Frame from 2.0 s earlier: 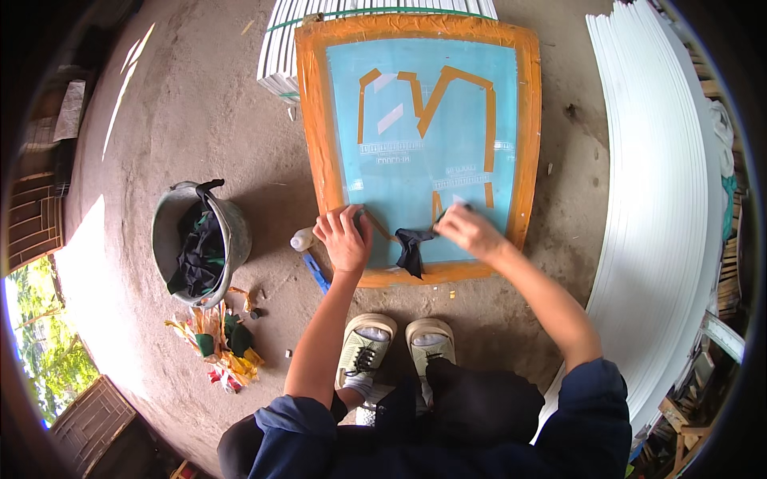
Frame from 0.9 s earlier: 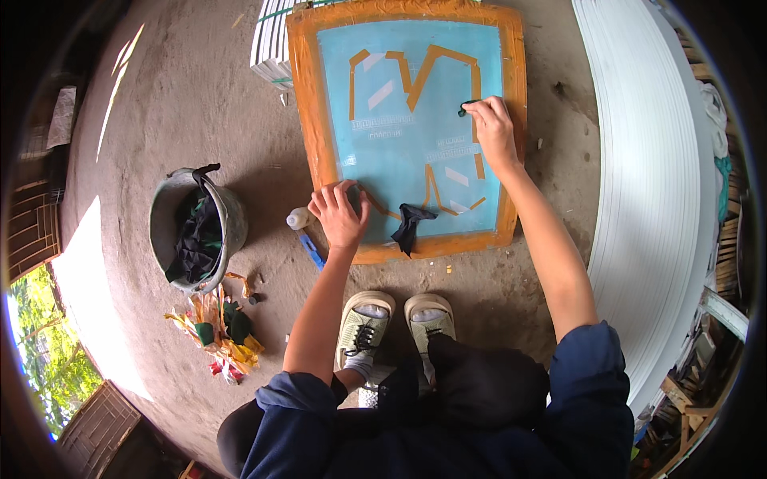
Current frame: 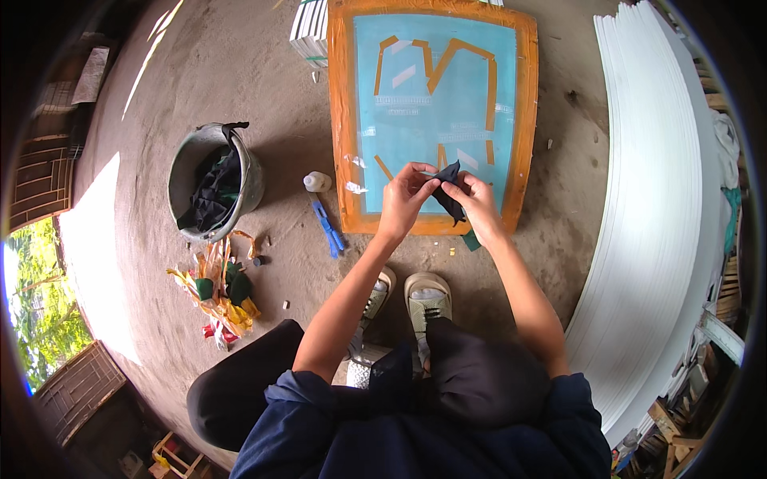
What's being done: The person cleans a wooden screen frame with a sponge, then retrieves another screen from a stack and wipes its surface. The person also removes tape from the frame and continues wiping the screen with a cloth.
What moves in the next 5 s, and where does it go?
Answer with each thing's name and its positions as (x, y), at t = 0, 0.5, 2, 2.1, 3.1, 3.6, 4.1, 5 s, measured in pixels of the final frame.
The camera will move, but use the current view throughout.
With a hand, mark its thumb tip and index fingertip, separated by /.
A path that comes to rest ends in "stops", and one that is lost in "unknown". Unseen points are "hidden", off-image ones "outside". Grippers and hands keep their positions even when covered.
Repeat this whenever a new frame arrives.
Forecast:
black wiping cloth: (449, 192) (457, 146) (465, 207) (465, 204) (450, 141) (506, 149) (493, 163) (482, 60)
left hand: (435, 181)/(432, 173) (362, 189)/(362, 179) (367, 194)/(362, 182) (367, 193)/(362, 181) (364, 192)/(358, 179) (365, 194)/(357, 181) (364, 198)/(358, 186) (369, 198)/(362, 186)
right hand: (444, 183)/(441, 178) (434, 162)/(446, 136) (455, 229)/(454, 205) (457, 224)/(454, 201) (426, 164)/(436, 135) (480, 164)/(504, 139) (475, 188)/(488, 156) (464, 92)/(478, 62)

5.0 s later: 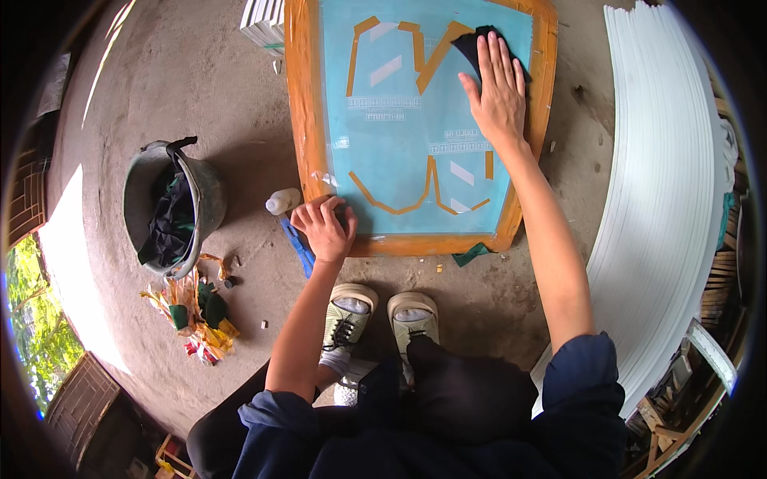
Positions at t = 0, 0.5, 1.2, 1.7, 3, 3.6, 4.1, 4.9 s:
black wiping cloth: (487, 50) (452, 147) (358, 220) (371, 205) (416, 150) (407, 21) (399, 35) (382, 231)
left hand: (344, 210)/(336, 198) (346, 208)/(337, 197) (342, 209)/(340, 195) (351, 216)/(336, 196) (332, 226)/(312, 217) (318, 215)/(308, 200) (300, 147)/(286, 133) (315, 142)/(294, 130)
right hand: (460, 87)/(480, 51) (435, 175)/(442, 139) (391, 217)/(372, 199) (369, 204)/(383, 201) (436, 161)/(407, 138) (382, 96)/(385, 55) (391, 63)/(385, 24) (391, 249)/(368, 229)

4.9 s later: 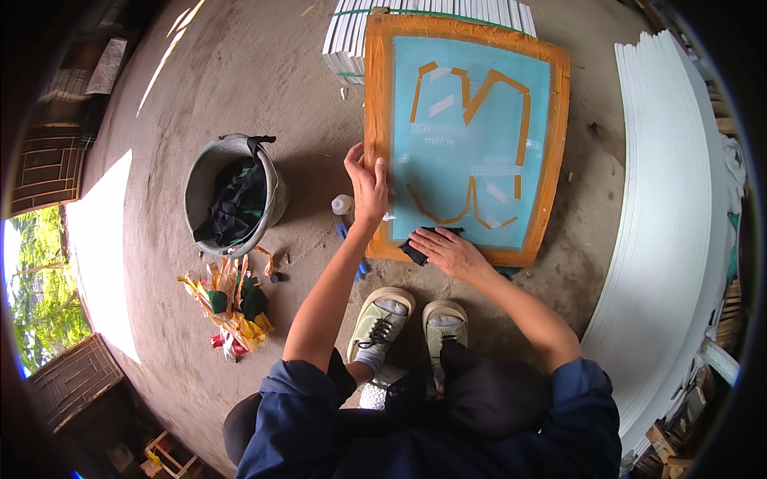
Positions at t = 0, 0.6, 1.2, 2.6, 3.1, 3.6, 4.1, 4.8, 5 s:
wooden screen frame with light blue mesh: (467, 144) (465, 144) (458, 145) (515, 253) (507, 260) (505, 264) (512, 248) stops
black wiping cloth: (425, 243) (442, 251) (467, 150) (552, 118) (622, 99) (353, 23) (466, 65) (453, 9) (517, 20)
left hand: (379, 157)/(360, 146) (380, 136)/(354, 128) (365, 78)/(363, 100) (257, 13)/(374, 7) (236, 45)/(373, 8) (254, 33)/(383, 46) (265, 8)/(374, 18) outside/(385, 10) outside/(395, 9)
right hand: (431, 261)/(414, 240) (437, 271)/(424, 248) (446, 168)/(456, 136) (518, 168)/(558, 94) (666, 171)/(684, 128) (321, 111)/(309, 37) (508, 142)/(474, 80) (516, 47)/(514, 16) (580, 35)/outside

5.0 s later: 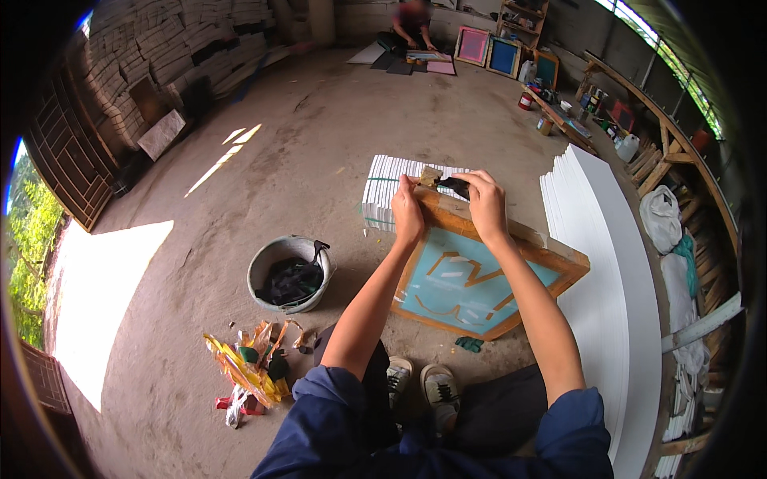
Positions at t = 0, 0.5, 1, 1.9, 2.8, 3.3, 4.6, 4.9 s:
black wiping cloth: (454, 186) (471, 210) (469, 205) (477, 203) (558, 241) (553, 243) (583, 254) (583, 301)
left hand: (400, 175)/(419, 183) (398, 177)/(417, 185) (396, 178)/(417, 186) (399, 175)/(417, 181) (391, 174)/(411, 185) (385, 174)/(407, 185) (382, 165)/(397, 171) (380, 163)/(395, 173)
right hand: (467, 185)/(459, 174) (471, 233)/(461, 214) (445, 211)/(439, 200) (469, 213)/(466, 201) (562, 247)/(565, 247) (556, 245)/(548, 241) (574, 269)/(572, 255) (587, 291)/(588, 291)

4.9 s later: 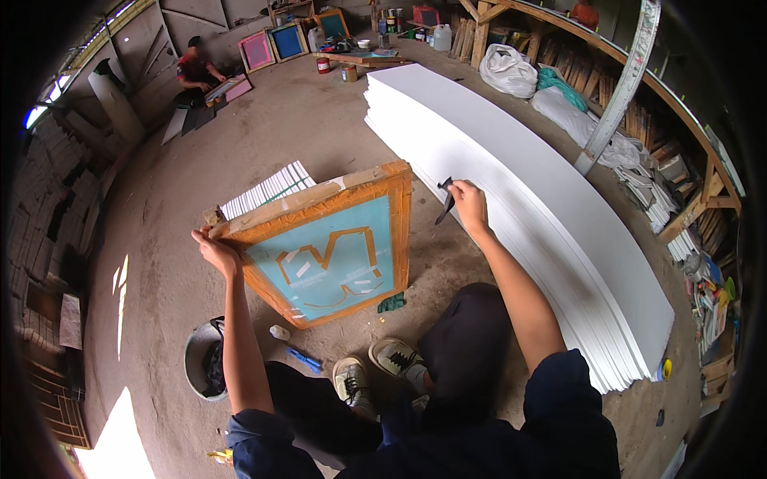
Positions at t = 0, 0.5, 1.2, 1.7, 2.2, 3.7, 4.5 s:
wooden screen frame with light blue mesh: (326, 259) (325, 264) (325, 261) (322, 261) (326, 261) (318, 257) (283, 192)
black wiping cloth: (446, 199) (393, 162) (352, 181) (387, 169) (402, 168) (337, 314) (337, 314)
left hand: (192, 232)/(214, 228) (194, 236)/(216, 232) (199, 232)/(220, 228) (203, 230)/(221, 227) (206, 228)/(222, 222) (212, 221)/(226, 219) (196, 190)/(211, 193)
right hand: (447, 187)/(450, 185) (384, 185)/(373, 171) (351, 184)/(347, 181) (382, 171)/(376, 167) (401, 189)/(392, 178) (336, 237)/(327, 227) (277, 142)/(302, 141)

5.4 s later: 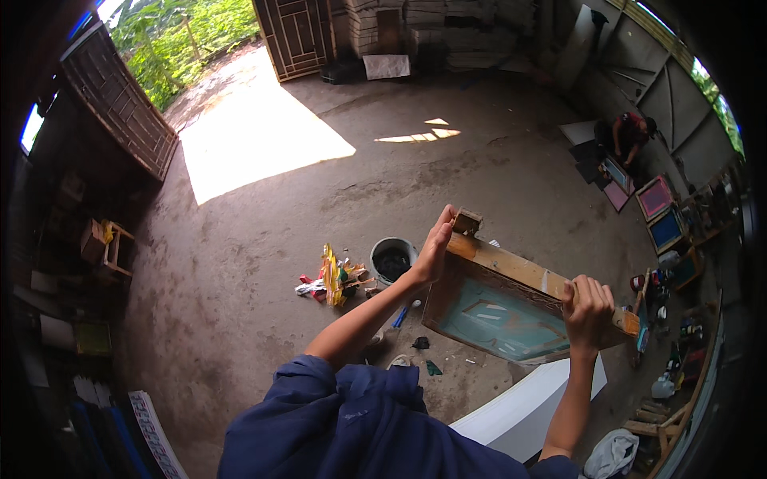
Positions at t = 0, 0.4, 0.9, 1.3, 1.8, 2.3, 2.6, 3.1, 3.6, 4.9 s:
wooden screen frame with light blue mesh: (509, 314) (259, 258) (109, 343) (97, 378) (97, 402) (100, 412) (88, 395) (69, 363) (77, 350) (88, 345)
left hand: (446, 221)/(459, 220) (188, 271)/(208, 254) (106, 403)/(109, 384) (92, 400)/(99, 392) (101, 417)/(104, 416) (93, 416)/(97, 412) (81, 392)/(84, 390) (67, 361)/(70, 361) (73, 354)/(80, 356) (81, 348)/(85, 357)
right hand: (565, 280)/(578, 293) (263, 208)/(286, 198) (102, 312)/(98, 302) (85, 355)/(84, 357) (96, 412)/(95, 407) (84, 398)/(86, 401) (76, 370)/(76, 372) (62, 334)/(60, 335) (64, 325)/(63, 324) (80, 325)/(80, 325)

